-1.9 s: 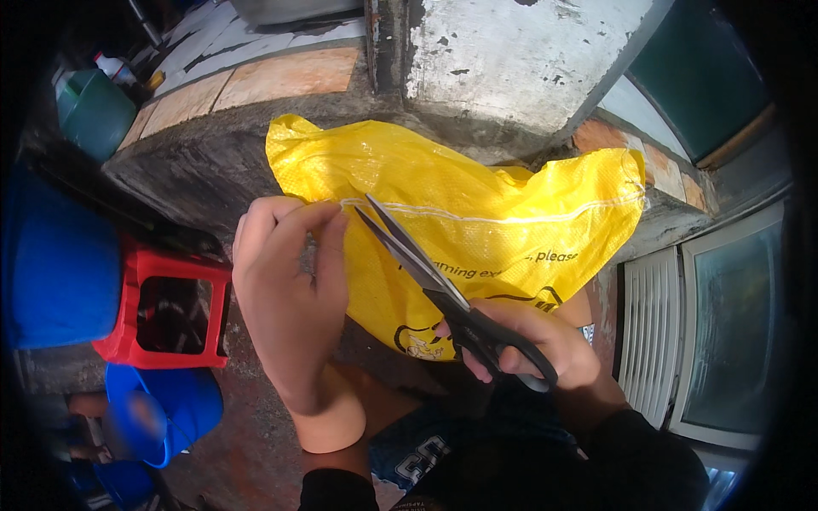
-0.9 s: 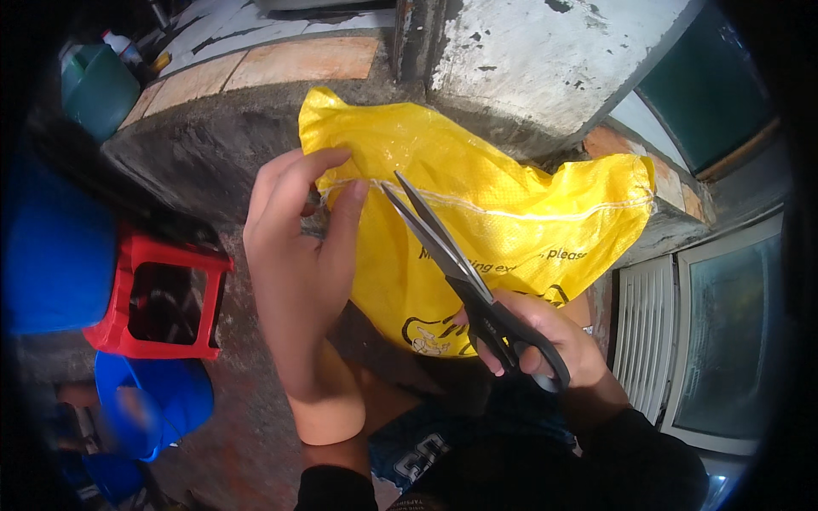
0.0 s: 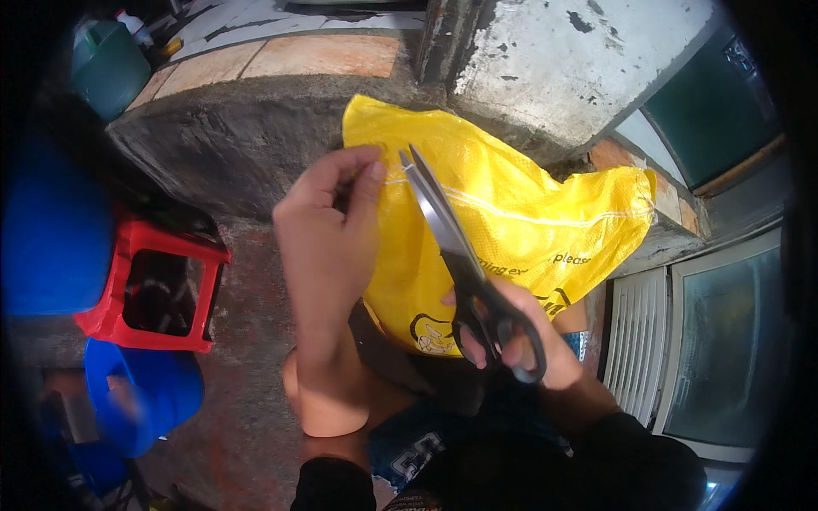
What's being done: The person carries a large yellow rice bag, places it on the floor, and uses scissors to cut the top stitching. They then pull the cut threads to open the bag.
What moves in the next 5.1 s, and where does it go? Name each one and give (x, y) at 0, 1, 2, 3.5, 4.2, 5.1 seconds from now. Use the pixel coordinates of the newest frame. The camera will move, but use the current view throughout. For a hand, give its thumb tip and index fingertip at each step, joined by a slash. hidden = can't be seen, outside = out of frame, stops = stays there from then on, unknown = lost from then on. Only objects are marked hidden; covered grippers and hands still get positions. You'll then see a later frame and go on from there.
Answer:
black-handled scissors: (465, 271) (553, 249) (545, 256) (476, 297) (472, 293) (442, 287)
left hand: (373, 166)/(370, 154) (367, 193)/(365, 181) (388, 203)/(385, 191) (374, 202)/(373, 192) (365, 144)/(342, 129) (367, 148)/(342, 134)
right hand: (481, 369)/(428, 292) (598, 357)/(512, 272) (584, 353)/(512, 269) (546, 362)/(457, 328) (518, 368)/(454, 324) (425, 368)/(433, 283)

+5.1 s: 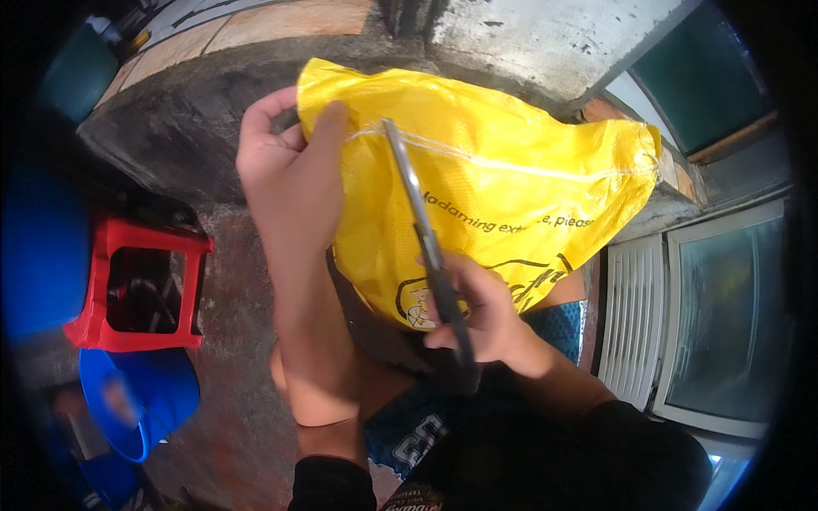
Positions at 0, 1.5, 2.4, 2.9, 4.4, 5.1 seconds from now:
black-handled scissors: (431, 255) (435, 244) (520, 264) (465, 290) (476, 299) (468, 307)
white stitching thread: (486, 162) (486, 162) (448, 149) (455, 151) (463, 156) (464, 161)
left hand: (336, 106)/(310, 95) (341, 106)/(309, 89) (305, 161)/(309, 164) (305, 201)/(307, 210) (293, 176)/(283, 164) (275, 171)/(270, 168)
right hand: (418, 348)/(420, 252) (420, 330)/(422, 254) (553, 357)/(478, 277) (519, 368)/(441, 312) (544, 372)/(484, 333) (535, 377)/(487, 341)

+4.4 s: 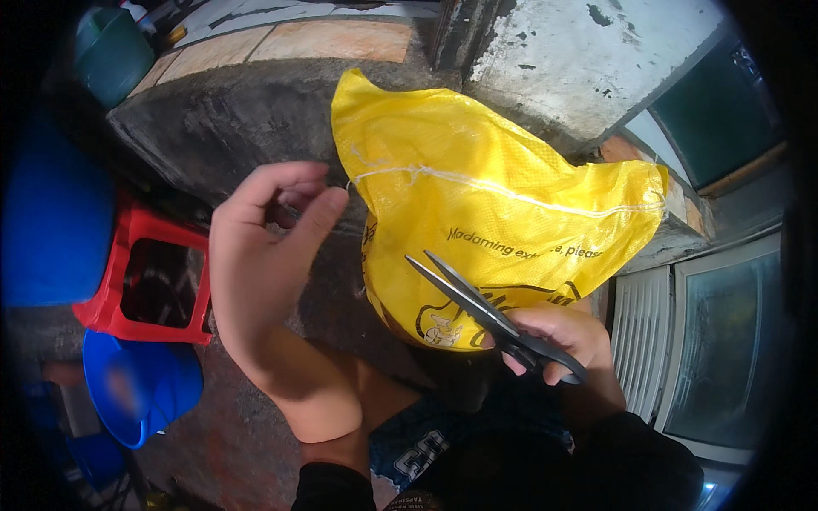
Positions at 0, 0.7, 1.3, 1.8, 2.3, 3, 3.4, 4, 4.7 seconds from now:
black-handled scissors: (492, 319) (485, 327) (484, 319) (494, 320) (483, 313) (450, 275) (449, 274) (438, 253) (516, 214)
left hand: (336, 193)/(327, 180) (319, 187)/(314, 183) (346, 176)/(337, 173) (285, 165)/(281, 169) (336, 160)/(342, 170) (334, 149)/(351, 154) (337, 151)/(350, 151) (340, 171)/(354, 169) (354, 179)/(347, 166)
right hand: (550, 390)/(497, 352) (541, 394)/(498, 360) (536, 386)/(495, 350) (540, 386)/(499, 349) (551, 378)/(475, 348) (534, 324)/(444, 308) (502, 325)/(443, 307) (441, 323)/(424, 260) (590, 311)/(464, 259)

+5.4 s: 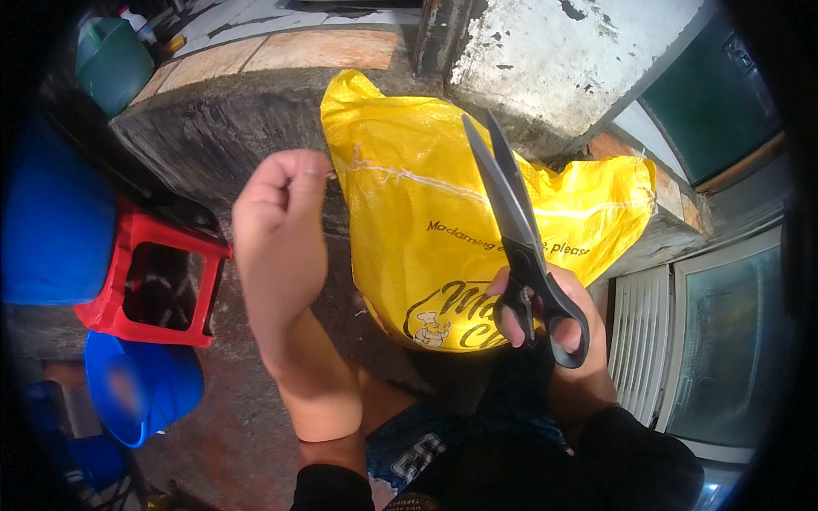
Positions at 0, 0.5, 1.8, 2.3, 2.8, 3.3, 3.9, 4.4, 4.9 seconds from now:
black-handled scissors: (523, 255) (523, 261) (639, 291) (440, 313) (451, 282) (438, 279) (538, 187) (618, 240) (607, 253)
white stitching thread: (470, 193) (469, 193) (493, 202) (477, 200) stops
left hand: (320, 157)/(325, 164) (344, 184)/(345, 164) (366, 174)/(350, 170) (339, 156)/(355, 169) (330, 153)/(350, 172) (335, 152)/(356, 170) (312, 169)/(326, 169) (373, 195)/(368, 167) (373, 203)/(367, 189)
right hand: (584, 349)/(493, 291) (578, 351)/(498, 296) (664, 393)/(596, 307) (510, 389)/(429, 358) (540, 306)/(435, 343) (442, 361)/(433, 292) (654, 279)/(470, 213) (675, 333)/(569, 261) (667, 348)/(555, 275)

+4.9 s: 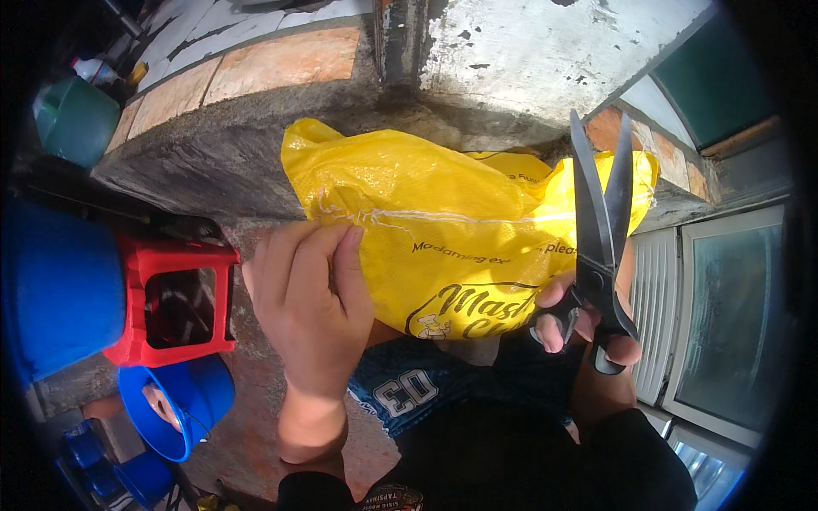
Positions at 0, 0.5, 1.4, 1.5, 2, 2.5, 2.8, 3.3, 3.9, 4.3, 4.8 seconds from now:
black-handled scissors: (598, 271) (582, 274) (541, 280) (544, 282) (537, 290) (547, 288) (527, 293) (506, 307) (716, 344) (717, 348) (689, 319)
white stitching thread: (467, 220) (462, 224) (461, 221) (462, 225) (462, 216) (462, 216) (452, 213) (479, 216) (526, 229) (606, 267) (611, 247)
left hand: (355, 240)/(345, 229) (351, 271)/(346, 271) (354, 240)/(347, 240) (356, 251)/(348, 254) (374, 222)/(345, 215) (190, 118)/(178, 105) (347, 210)/(354, 191) (366, 262)/(365, 252) (578, 312)/(583, 309) (716, 361)/(719, 352) unknown
right hand: (651, 370)/(543, 293) (635, 370)/(537, 300) (598, 380)/(510, 310) (602, 376)/(511, 309) (593, 388)/(507, 317) (605, 389)/(515, 319) (581, 390)/(500, 323) (556, 381)/(486, 336) (714, 417)/(682, 342) (701, 409)/(690, 358) (652, 309)/(644, 297)

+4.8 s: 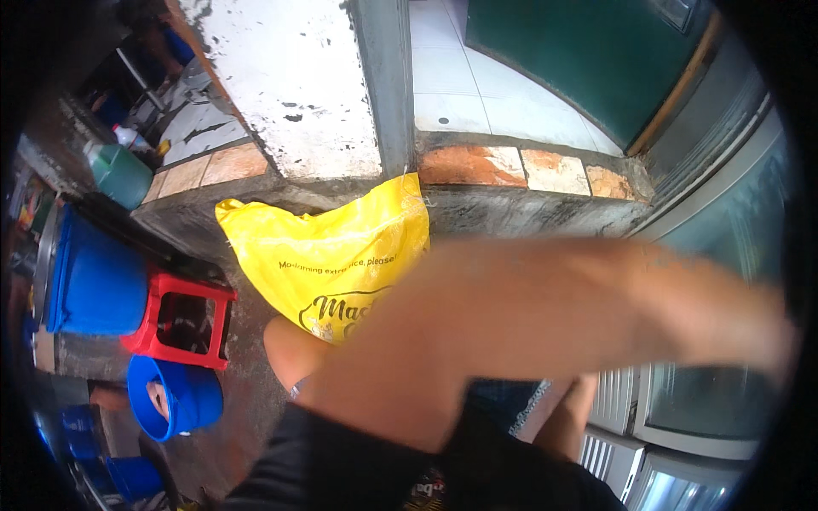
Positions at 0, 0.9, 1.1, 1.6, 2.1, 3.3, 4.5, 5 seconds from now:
black-handled scissors: (589, 322) (536, 289) (534, 289) (530, 291) (514, 287) (513, 297) (215, 302) hidden
white stitching thread: (452, 258) (417, 212) (449, 230) (418, 149) (428, 212) hidden (192, 441) (211, 380)
right hand: (567, 323)/(565, 314) (529, 306)/(523, 295) (526, 308)/(522, 296) (522, 313)/(518, 300) (508, 313)/(503, 297) (506, 323)/(501, 306) (256, 330)/(233, 293) unknown

